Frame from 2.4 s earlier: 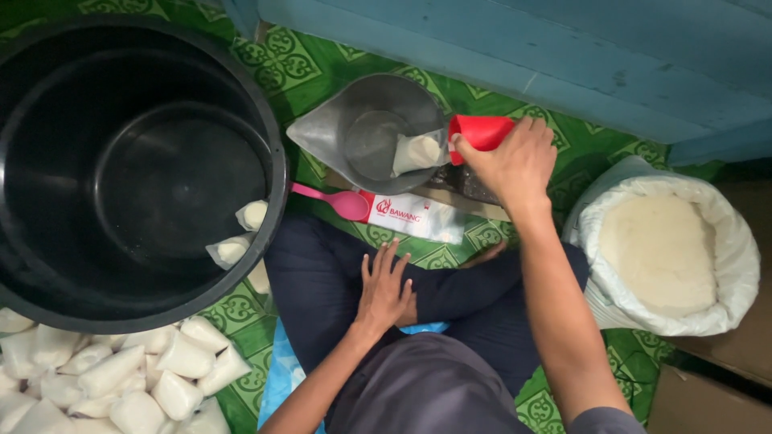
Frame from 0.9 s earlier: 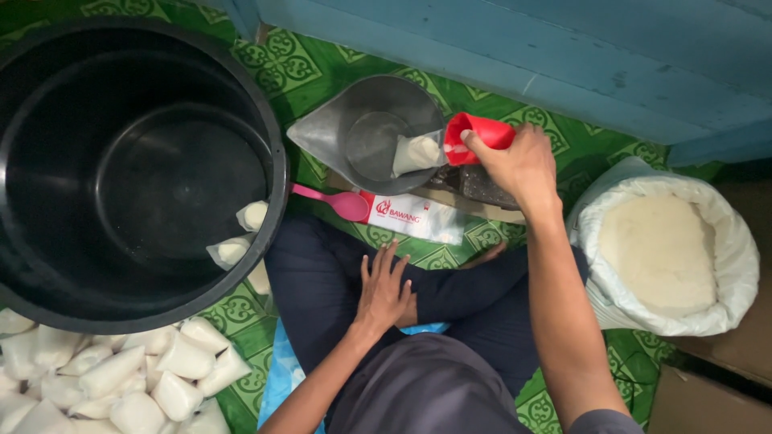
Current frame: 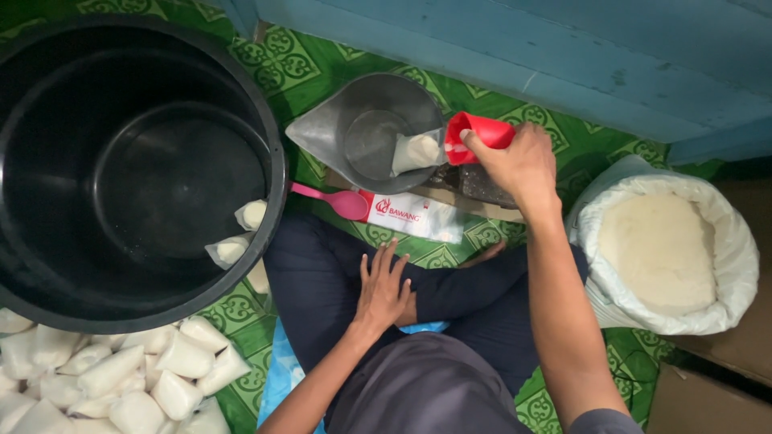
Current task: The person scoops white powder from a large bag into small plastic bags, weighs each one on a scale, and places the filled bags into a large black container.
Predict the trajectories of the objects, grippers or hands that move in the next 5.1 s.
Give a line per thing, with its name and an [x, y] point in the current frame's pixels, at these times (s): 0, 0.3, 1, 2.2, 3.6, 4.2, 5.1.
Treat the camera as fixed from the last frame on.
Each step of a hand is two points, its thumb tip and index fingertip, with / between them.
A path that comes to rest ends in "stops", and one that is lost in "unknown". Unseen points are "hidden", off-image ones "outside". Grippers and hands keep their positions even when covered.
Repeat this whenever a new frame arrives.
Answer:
red plastic scoop cup: [478, 136] [476, 132] [472, 133] [692, 245] [660, 247] stops
small plastic bag filled with white powder: [417, 151] [417, 151] [417, 151] [417, 151] [425, 151] [423, 151] [398, 134]
left hand: [407, 283]/[407, 259] [406, 283]/[405, 258] [404, 281]/[404, 257] [503, 303]/[504, 284] [441, 186]/[442, 164] [418, 175]/[425, 167] [377, 139]/[368, 137]
right hand: [456, 138]/[506, 142] [455, 141]/[515, 129] [455, 140]/[508, 133] [670, 246]/[709, 253] [478, 158]/[484, 136] [436, 139]/[442, 137] [417, 115]/[424, 115]

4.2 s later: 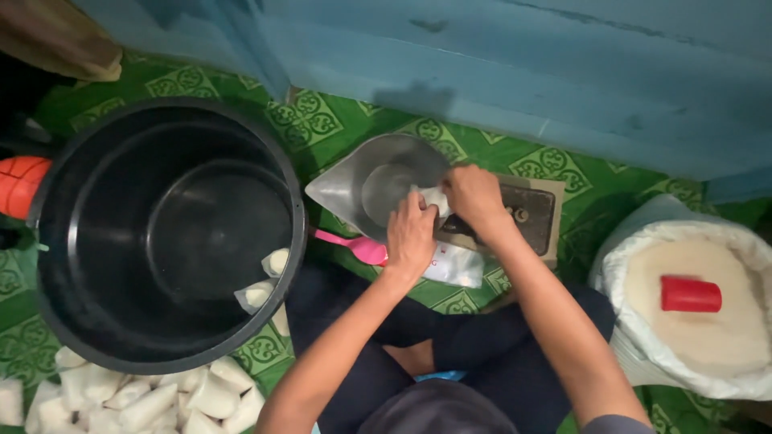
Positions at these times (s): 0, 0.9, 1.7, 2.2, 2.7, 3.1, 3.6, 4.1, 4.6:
small plastic bag filled with white powder: [433, 200] [403, 190] [211, 298] [231, 303] [242, 309] [221, 318] stops
left hand: [425, 226]/[432, 218] [380, 199]/[370, 198] [160, 318]/[153, 325] [190, 316]/[193, 311] [200, 319]/[208, 312] [195, 313]/[188, 315] [354, 353]/[358, 340] [435, 360]/[437, 352] [457, 361]/[463, 349]
right hand: [443, 191]/[450, 188] [416, 176]/[424, 175] [206, 294]/[220, 283] [230, 303]/[236, 299] [238, 314]/[249, 306] [205, 304]/[231, 300] [388, 289]/[388, 280] [472, 270]/[476, 268] [499, 273]/[506, 273]

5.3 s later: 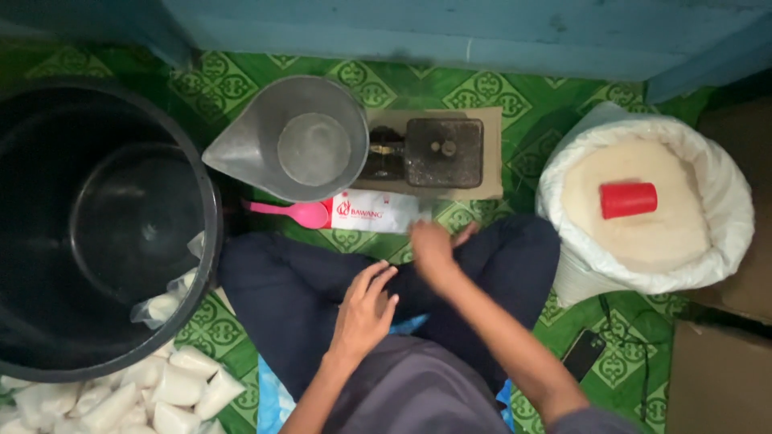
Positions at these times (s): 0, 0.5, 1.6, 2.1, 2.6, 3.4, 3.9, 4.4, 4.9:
red plastic scoop cup: [628, 199] [628, 199] [628, 199] [628, 199] [640, 196] [657, 193] [644, 162] [685, 193] [716, 203]
small clear plastic bag: [404, 217] [428, 246] [497, 243] [595, 208] [581, 200] [552, 201] [569, 200] [633, 169] [654, 166]
left hand: [393, 296]/[395, 268] [397, 256]/[400, 249] [499, 250]/[498, 247] [588, 224]/[602, 212] [577, 221]/[594, 204] [551, 223]/[564, 204] [563, 221]/[578, 199] [633, 186]/[649, 165] [658, 185]/[673, 162]
right hand: [419, 233]/[419, 233] [465, 234]/[468, 224] [528, 254]/[517, 258] [618, 225]/[617, 220] [621, 202]/[665, 199] [630, 201]/[676, 202] [624, 179]/[664, 158] [669, 197]/[683, 200] [710, 204]/[714, 219]

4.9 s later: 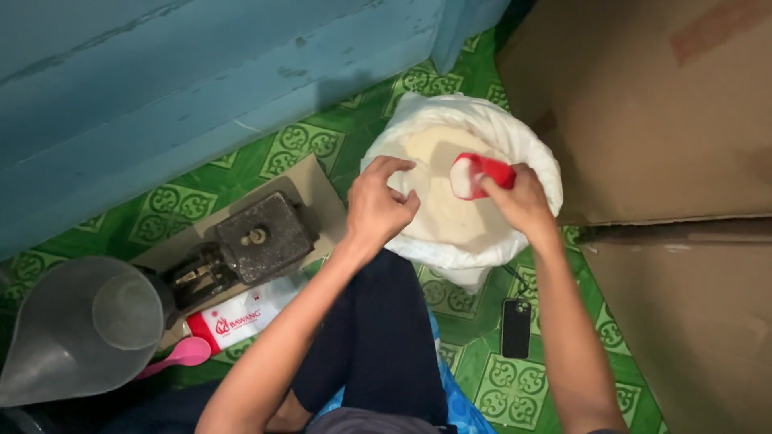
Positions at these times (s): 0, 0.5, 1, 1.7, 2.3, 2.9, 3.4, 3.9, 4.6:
red plastic scoop cup: [482, 175] [459, 195] [448, 209] [448, 209] [461, 196] [471, 190] [471, 173] [461, 174] [464, 155]
small clear plastic bag: [398, 181] [383, 208] [337, 224] [350, 229] [386, 215] [396, 203] [370, 184] [422, 185] [428, 171]
left hand: [411, 197]/[413, 168] [387, 228]/[390, 196] [362, 251]/[356, 226] [351, 241]/[361, 222] [386, 230]/[389, 207] [393, 216]/[396, 191] [404, 200]/[412, 180] [421, 197]/[421, 171] [431, 180]/[430, 155]
right hand: [476, 180]/[502, 180] [441, 197]/[483, 169] [373, 232]/[372, 211] [388, 222]/[384, 215] [433, 203]/[477, 190] [453, 196]/[486, 191] [461, 170]/[494, 180] [427, 174]/[490, 174] [433, 155]/[509, 146]

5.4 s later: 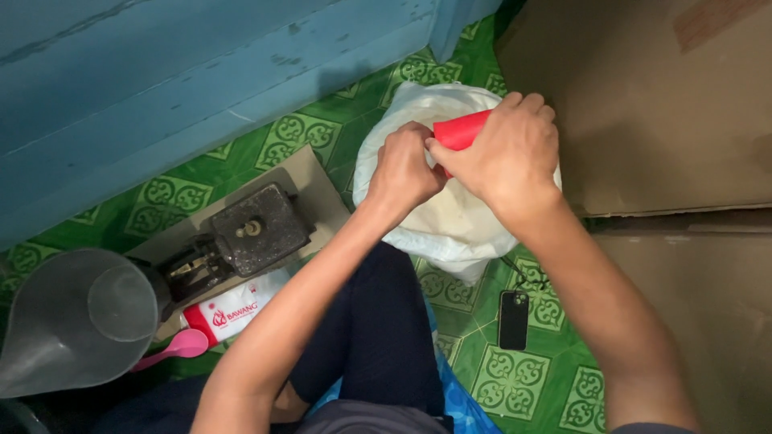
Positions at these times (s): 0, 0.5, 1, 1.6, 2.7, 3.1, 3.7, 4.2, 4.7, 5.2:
red plastic scoop cup: [462, 133] [453, 129] [496, 142] [448, 162] [489, 142] [484, 138] [479, 133] [469, 130] [467, 126] [474, 159]
small clear plastic bag: [431, 158] [424, 159] [418, 160] [407, 162] [434, 158] [438, 157] [439, 152] [436, 153] [431, 153] [419, 159]
left hand: [438, 167]/[434, 153] [435, 167]/[433, 143] [419, 171]/[419, 141] [404, 180]/[405, 148] [444, 175]/[436, 136] [448, 177]/[441, 137] [451, 172]/[445, 134] [449, 169]/[444, 141] [442, 170]/[440, 138] [422, 176]/[423, 142]
right hand: [431, 138]/[508, 116] [425, 143]/[495, 115] [483, 131]/[521, 155] [432, 185]/[461, 161] [467, 139]/[519, 139] [456, 138]/[526, 132] [445, 134]/[525, 124] [438, 138]/[518, 116] [436, 136]/[513, 112] [452, 182]/[499, 157]

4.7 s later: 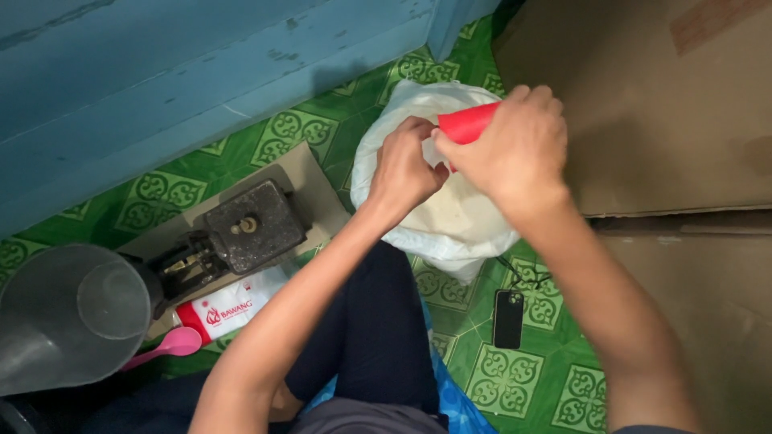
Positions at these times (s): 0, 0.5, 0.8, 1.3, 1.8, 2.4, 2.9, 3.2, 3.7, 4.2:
red plastic scoop cup: [468, 124] [473, 158] [449, 168] [483, 168] [499, 137] [480, 130] [458, 129] [465, 126] [463, 154] [459, 175]
small clear plastic bag: [431, 151] [419, 157] [417, 154] [416, 154] [437, 153] [439, 152] [435, 153] [432, 153] [409, 152] [416, 151]
left hand: [441, 168]/[439, 136] [422, 174]/[423, 140] [418, 175]/[419, 137] [421, 174]/[420, 134] [449, 174]/[442, 132] [451, 171]/[444, 133] [449, 173]/[443, 141] [442, 174]/[438, 139] [414, 174]/[410, 134] [417, 171]/[415, 132]
right hand: [437, 133]/[514, 111] [451, 181]/[497, 156] [432, 186]/[469, 161] [468, 173]/[493, 180] [480, 135]/[527, 142] [449, 134]/[527, 120] [430, 138]/[503, 116] [434, 133]/[510, 115] [446, 178]/[487, 146] [451, 184]/[468, 180]

